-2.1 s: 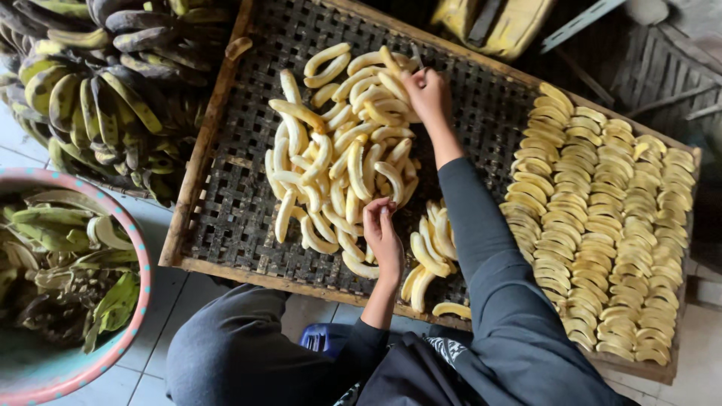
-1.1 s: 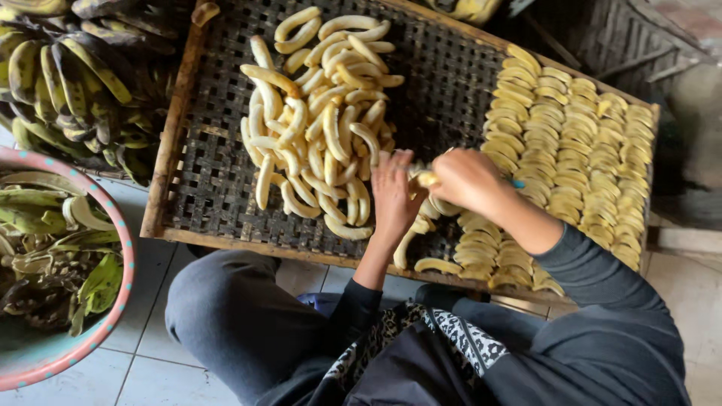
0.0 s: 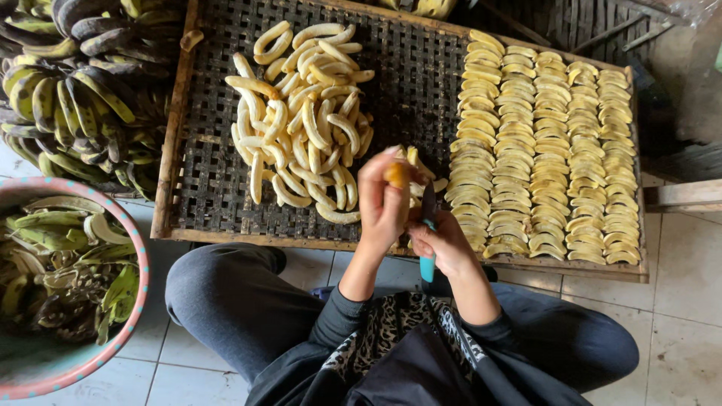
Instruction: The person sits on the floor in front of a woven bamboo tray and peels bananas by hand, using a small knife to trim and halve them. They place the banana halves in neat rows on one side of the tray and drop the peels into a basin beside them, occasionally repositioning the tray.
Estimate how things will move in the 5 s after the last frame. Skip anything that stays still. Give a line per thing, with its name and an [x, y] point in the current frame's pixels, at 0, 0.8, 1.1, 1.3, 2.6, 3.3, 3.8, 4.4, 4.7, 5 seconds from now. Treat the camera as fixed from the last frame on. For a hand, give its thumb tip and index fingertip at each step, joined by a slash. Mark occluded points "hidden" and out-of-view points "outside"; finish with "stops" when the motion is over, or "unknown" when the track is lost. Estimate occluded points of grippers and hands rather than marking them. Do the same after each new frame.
small knife with turquoise handle: [428, 237] hidden hidden hidden hidden hidden [441, 170] [291, 100] stops
peeled banana with orange tint: [396, 178] [375, 194] [378, 198] [382, 196] [392, 214] [399, 209] [377, 193] [354, 192] [365, 196] [364, 205]
left hand: [397, 183]/[393, 153] [336, 176]/[360, 162] [343, 179]/[366, 165] [353, 179]/[375, 165] [356, 176]/[369, 179] [379, 174]/[390, 174] [374, 167]/[381, 152] [345, 165]/[348, 153] [355, 173]/[358, 166] [354, 182]/[357, 174]
right hand: [415, 229]/[410, 223] [414, 248]/[408, 221] [417, 249]/[414, 225] [416, 236]/[416, 216] [403, 217]/[405, 194] [404, 200]/[404, 179] [402, 160]/[404, 152] [319, 107]/[320, 93] [403, 195]/[402, 184] [394, 205]/[382, 186]

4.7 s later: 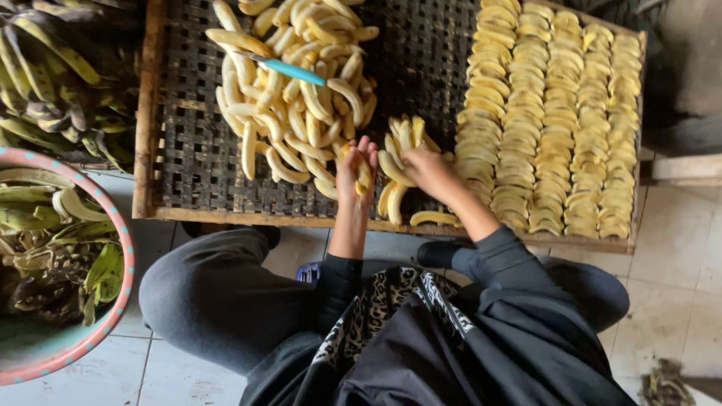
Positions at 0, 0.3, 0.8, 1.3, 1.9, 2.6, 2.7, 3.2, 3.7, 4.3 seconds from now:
peeled banana with orange tint: [361, 171] [361, 181] [380, 221] [373, 210] [364, 206] [370, 208] [371, 209] [373, 208] [380, 202] [379, 196]
banana slice: [385, 198] [385, 198] [429, 191] [420, 208] [424, 208] [430, 208] stops
left hand: [350, 146]/[354, 138] [350, 156]/[353, 148] [377, 200]/[380, 195] [364, 186]/[367, 183] [354, 185]/[353, 178] [361, 189]/[360, 182] [361, 189]/[362, 182] [364, 188]/[363, 182] [373, 181]/[372, 174] [378, 180]/[375, 177]
right hand: [402, 171]/[401, 159] [391, 181]/[380, 161] [433, 192]/[427, 187] [421, 205]/[423, 198] [409, 198]/[407, 198] [430, 196]/[430, 191] [428, 179]/[435, 172] [423, 175]/[429, 129] [415, 120]/[394, 105] [439, 109]/[430, 107]

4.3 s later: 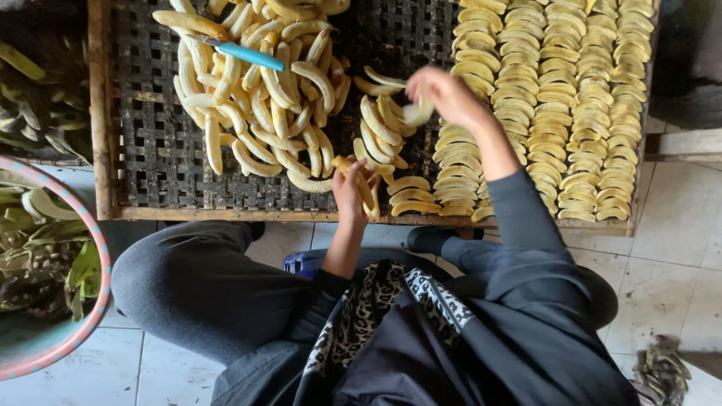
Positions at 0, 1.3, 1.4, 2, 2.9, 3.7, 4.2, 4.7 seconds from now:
peeled banana with orange tint: [360, 183] [365, 192] [363, 191] [364, 192] [364, 191] [373, 194] [361, 190] [355, 189]
left hand: [358, 165]/[356, 162] [372, 182]/[368, 177] [367, 178]/[366, 175] [365, 176]/[362, 171] [365, 176]/[362, 173] [376, 177]/[375, 172] [353, 172]/[349, 165] [348, 171]/[344, 165]
right hand: [418, 88]/[407, 87] [391, 160]/[398, 142] [390, 159]/[391, 142] [401, 148]/[382, 133] [414, 148]/[413, 144] [418, 133]/[425, 126] [412, 123]/[414, 117] [401, 141]/[391, 87]

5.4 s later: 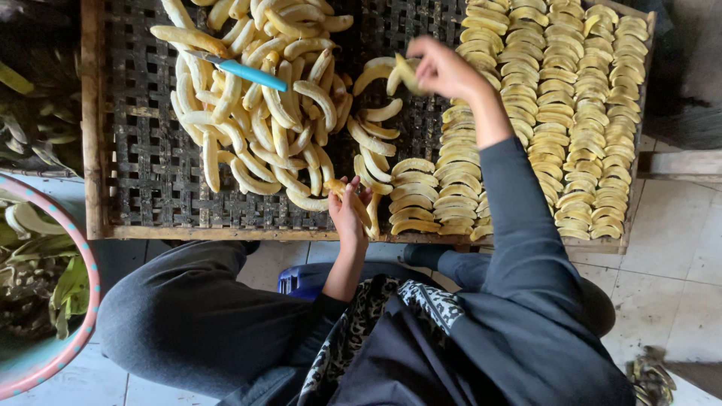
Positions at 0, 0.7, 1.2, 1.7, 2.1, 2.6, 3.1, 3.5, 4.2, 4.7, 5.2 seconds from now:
peeled banana with orange tint: [355, 204] [368, 195] [366, 200] [364, 200] [370, 193] [355, 153] [342, 145] [352, 125] [391, 101] [360, 119] [382, 120]
banana slice: [406, 73] [417, 93] [411, 146] [419, 153] [419, 153] hidden hidden hidden hidden hidden hidden
banana slice: [370, 140] [370, 140] [370, 140] [370, 140] [408, 128] hidden hidden hidden hidden hidden hidden
left hand: [348, 186]/[344, 180] [358, 176]/[365, 166] [359, 180]/[362, 170] [355, 180]/[357, 171] [367, 173]/[370, 165] [361, 144]/[357, 143] [359, 134]/[345, 135] [367, 128]/[343, 127] [408, 114]/[393, 94] [363, 109]/[367, 109] [378, 103]/[391, 100]
right hand: [414, 78]/[402, 49] [405, 98]/[410, 91] [420, 147]/[421, 143] [365, 149]/[364, 129] [415, 125]/[412, 126] [381, 131]/[387, 121] [362, 116]/[360, 106] [415, 130]/[415, 123] [413, 111]/[410, 99] [421, 123]/[418, 114] [385, 119]/[387, 121]

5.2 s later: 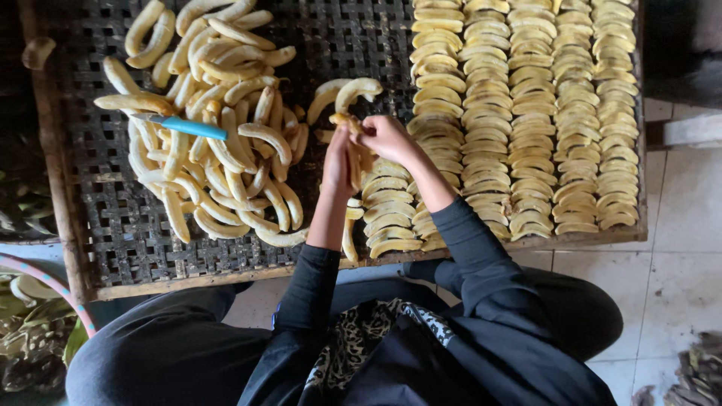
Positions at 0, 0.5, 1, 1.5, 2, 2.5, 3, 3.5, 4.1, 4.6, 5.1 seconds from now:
peeled banana with orange tint: [351, 141] [337, 154] hidden hidden hidden [327, 153] [314, 169] [278, 173] [282, 188] [300, 195] [307, 150]
split peeled banana piece: [357, 88] [357, 88] [357, 88] [357, 88] [357, 88] [357, 88] [345, 96] [353, 45] [357, 50] stops
left hand: [343, 126]/[358, 119] [310, 127]/[331, 113] [342, 147]/[330, 125] [328, 127]/[322, 120] [377, 126]/[372, 113] [315, 125]/[328, 111] [288, 140]/[307, 125] [248, 144]/[259, 124] [255, 153]/[263, 134] [239, 177]/[295, 135] [262, 171]/[290, 125]
right hand: [355, 139]/[359, 140] [389, 132]/[375, 119] [376, 118]/[364, 108] [377, 121]/[368, 118] [376, 105]/[369, 105] [371, 105]/[367, 98] [349, 95]/[344, 97] [344, 79]/[343, 71] [349, 222]/[349, 219] [371, 107]/[370, 102] [323, 178]/[329, 147]

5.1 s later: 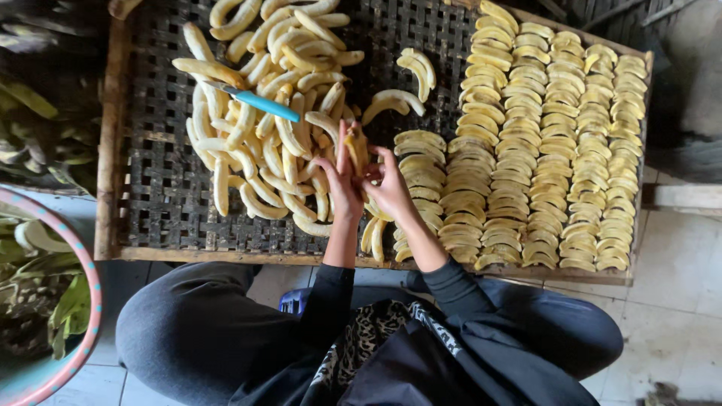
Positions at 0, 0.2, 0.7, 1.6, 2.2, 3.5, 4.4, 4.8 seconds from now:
split peeled banana piece: [419, 71] [419, 71] [419, 71] [419, 71] [419, 71] [419, 71] [404, 66] [424, 45]
left hand: [313, 161]/[342, 124] [315, 160]/[344, 128] [325, 149]/[340, 122] [356, 157]/[348, 140] [372, 205]/[356, 201] [384, 90]/[373, 91] [398, 111]/[382, 103] [400, 118]/[384, 109]
right hand: [358, 180]/[368, 152] [372, 169]/[369, 156] [422, 117]/[415, 112] [387, 93]/[384, 93] [413, 110]/[413, 104] [429, 110]/[428, 97] [395, 85]/[408, 64] [411, 56]/[415, 43]

